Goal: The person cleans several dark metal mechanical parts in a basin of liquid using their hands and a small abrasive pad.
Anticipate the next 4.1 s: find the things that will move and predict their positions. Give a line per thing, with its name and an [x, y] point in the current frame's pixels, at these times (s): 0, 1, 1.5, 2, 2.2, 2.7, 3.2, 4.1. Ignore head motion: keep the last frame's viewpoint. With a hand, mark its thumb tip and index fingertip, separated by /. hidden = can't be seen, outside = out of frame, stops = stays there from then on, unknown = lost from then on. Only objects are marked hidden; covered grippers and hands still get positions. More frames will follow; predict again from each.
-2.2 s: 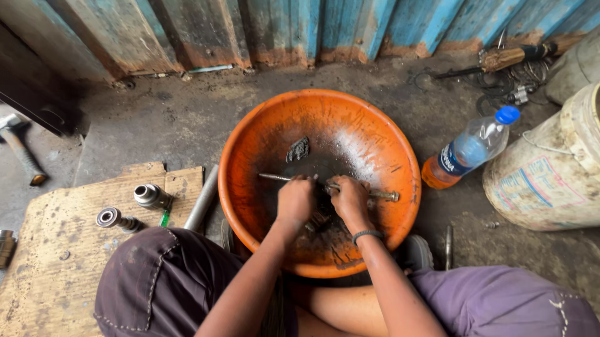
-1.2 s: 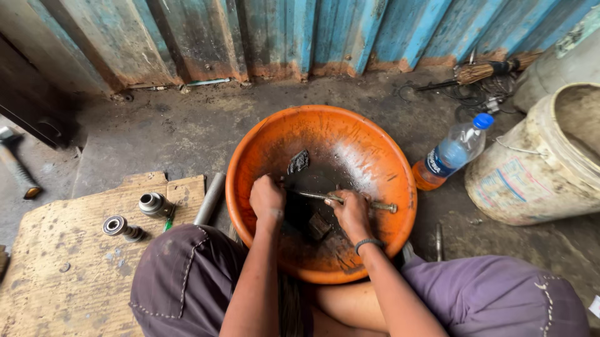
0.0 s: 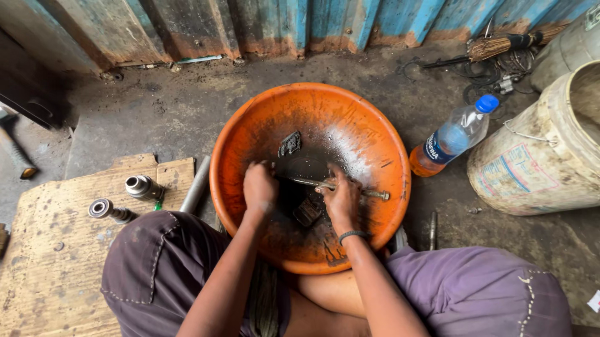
small dark abrasive pad: [276, 175] [276, 174] [277, 176] [281, 174] [291, 173] [282, 176] [275, 173] [291, 173]
left hand: [270, 171]/[273, 166] [274, 179]/[277, 167] [275, 178]/[277, 170] [278, 180]/[284, 168] [288, 184]/[293, 169] [279, 180]/[277, 170] [274, 171]/[273, 165] [289, 184]/[289, 173]
right hand: [324, 188]/[331, 164] [324, 187]/[341, 159] [326, 189]/[345, 158] [326, 188]/[333, 166] [324, 188]/[330, 168] [327, 189]/[331, 172] [328, 187]/[331, 167] [330, 187]/[327, 173]

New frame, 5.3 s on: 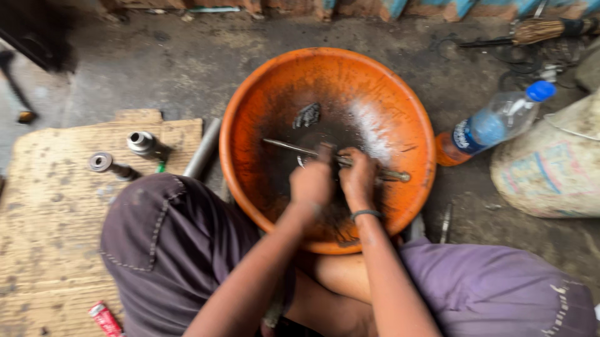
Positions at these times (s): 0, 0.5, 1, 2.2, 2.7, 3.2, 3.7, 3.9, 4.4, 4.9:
small dark abrasive pad: [328, 152] [335, 156] [335, 157] [290, 144] [280, 142] [284, 145] [289, 143] [327, 148] [298, 147] [299, 150]
left hand: [320, 168]/[323, 147] [325, 176]/[332, 147] [324, 177]/[332, 151] [289, 160]/[290, 135] [284, 157]/[282, 136] [287, 157]/[285, 141] [286, 152]/[291, 140] [319, 162]/[318, 162] [288, 150]/[288, 151] [290, 147]/[291, 148]
right hand: [349, 167]/[342, 154] [348, 165]/[348, 149] [345, 162]/[344, 154] [343, 162]/[344, 149] [345, 162]/[349, 146] [347, 164]/[348, 147] [344, 161]/[352, 141] [349, 162]/[350, 142] [338, 164]/[340, 163] [348, 163]/[343, 156]

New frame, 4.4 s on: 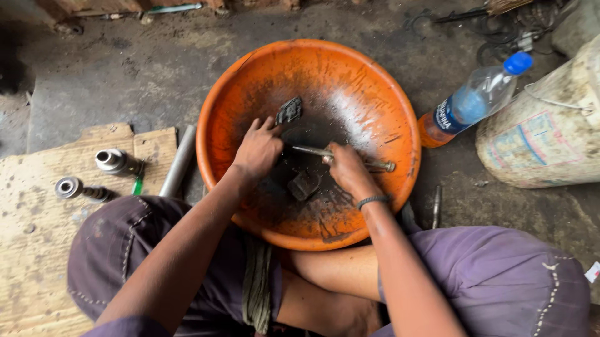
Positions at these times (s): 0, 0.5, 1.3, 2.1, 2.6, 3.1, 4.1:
small dark abrasive pad: [284, 148] [285, 150] [312, 154] [316, 146] [280, 144] [287, 141] [295, 145]
left hand: [274, 152]/[274, 153] [275, 149]/[277, 149] [306, 157]/[309, 153] [312, 162]/[317, 149] [283, 151]/[279, 147] [284, 162]/[287, 133] [289, 154]/[293, 147]
right hand: [327, 161]/[329, 159] [337, 159]/[332, 152] [327, 159]/[323, 158] [337, 158]/[328, 144] [332, 159]/[326, 150] [333, 159]/[322, 150] [326, 152]/[319, 146]

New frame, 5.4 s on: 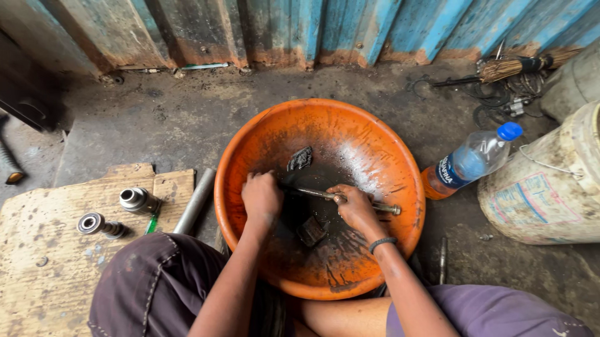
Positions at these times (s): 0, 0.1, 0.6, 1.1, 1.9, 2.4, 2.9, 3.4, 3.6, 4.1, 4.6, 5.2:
small dark abrasive pad: [283, 184] [298, 189] [291, 190] [292, 188] [331, 192] [335, 196] [332, 189] [333, 193] [315, 189] [314, 191] [327, 193] [319, 189]
left hand: [276, 188]/[278, 185] [285, 194]/[287, 189] [282, 194]/[284, 184] [280, 189]/[282, 185] [325, 207]/[331, 197] [330, 211]/[336, 203] [320, 205]/[327, 193] [325, 204]/[328, 199] [307, 195]/[310, 193] [302, 197]/[306, 193] [318, 207]/[322, 202] [311, 200]/[320, 190]
right hand: [335, 197]/[330, 192] [335, 198]/[331, 193] [334, 199]/[329, 192] [337, 201]/[331, 188] [348, 210]/[334, 188] [346, 201]/[339, 178] [347, 203]/[338, 174] [350, 201]/[336, 180] [345, 199]/[339, 180] [346, 202]/[337, 180] [345, 199]/[334, 176] [342, 200]/[332, 186]

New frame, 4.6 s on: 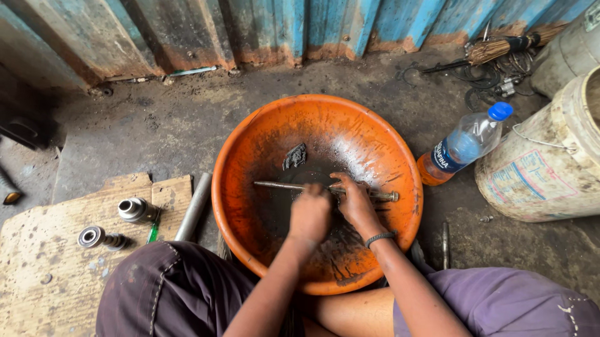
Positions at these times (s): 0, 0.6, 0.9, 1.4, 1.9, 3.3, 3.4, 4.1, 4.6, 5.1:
small dark abrasive pad: [327, 191] [319, 187] [298, 185] [295, 187] [285, 183] [308, 185] [289, 184] [285, 189] [294, 179] [289, 182]
left hand: [320, 206]/[324, 200] [312, 199]/[320, 188] [295, 192]/[293, 184] [287, 189]/[284, 183] [278, 187]/[273, 182] [304, 197]/[303, 189] [277, 186]/[276, 180] [281, 184]/[281, 184] [288, 183]/[291, 183] [290, 185]/[290, 179]
right hand: [346, 195]/[333, 173] [343, 196]/[332, 183] [340, 195]/[331, 185] [342, 194]/[331, 183] [336, 195]/[330, 186] [343, 196]/[333, 172] [339, 191]/[337, 172] [353, 204]/[348, 191] [368, 194]/[364, 180] [360, 198]/[357, 193]

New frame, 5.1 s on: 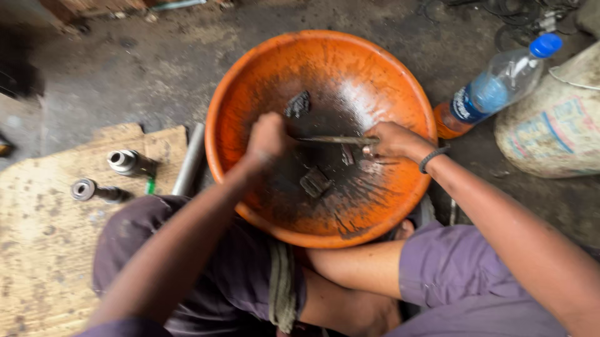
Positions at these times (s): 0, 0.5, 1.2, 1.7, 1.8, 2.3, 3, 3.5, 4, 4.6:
small dark abrasive pad: [290, 137] [288, 136] [279, 136] [325, 139] [332, 140] [324, 131] [304, 131] [304, 132] [308, 134] [294, 133]
left hand: [291, 140]/[291, 133] [282, 135]/[283, 132] [278, 133]/[277, 131] [319, 152]/[326, 143] [320, 153]/[324, 145] [312, 149]/[320, 132] [295, 135]/[296, 136] [298, 134]/[298, 132] [292, 130]/[290, 127] [285, 121]/[284, 122]
right hand: [367, 154]/[364, 149] [370, 147]/[361, 143] [357, 148]/[359, 140] [356, 151]/[357, 140] [357, 149]/[358, 141] [353, 148]/[357, 139] [353, 150]/[358, 140] [353, 152]/[355, 139] [348, 146]/[352, 156] [348, 149]/[348, 153]

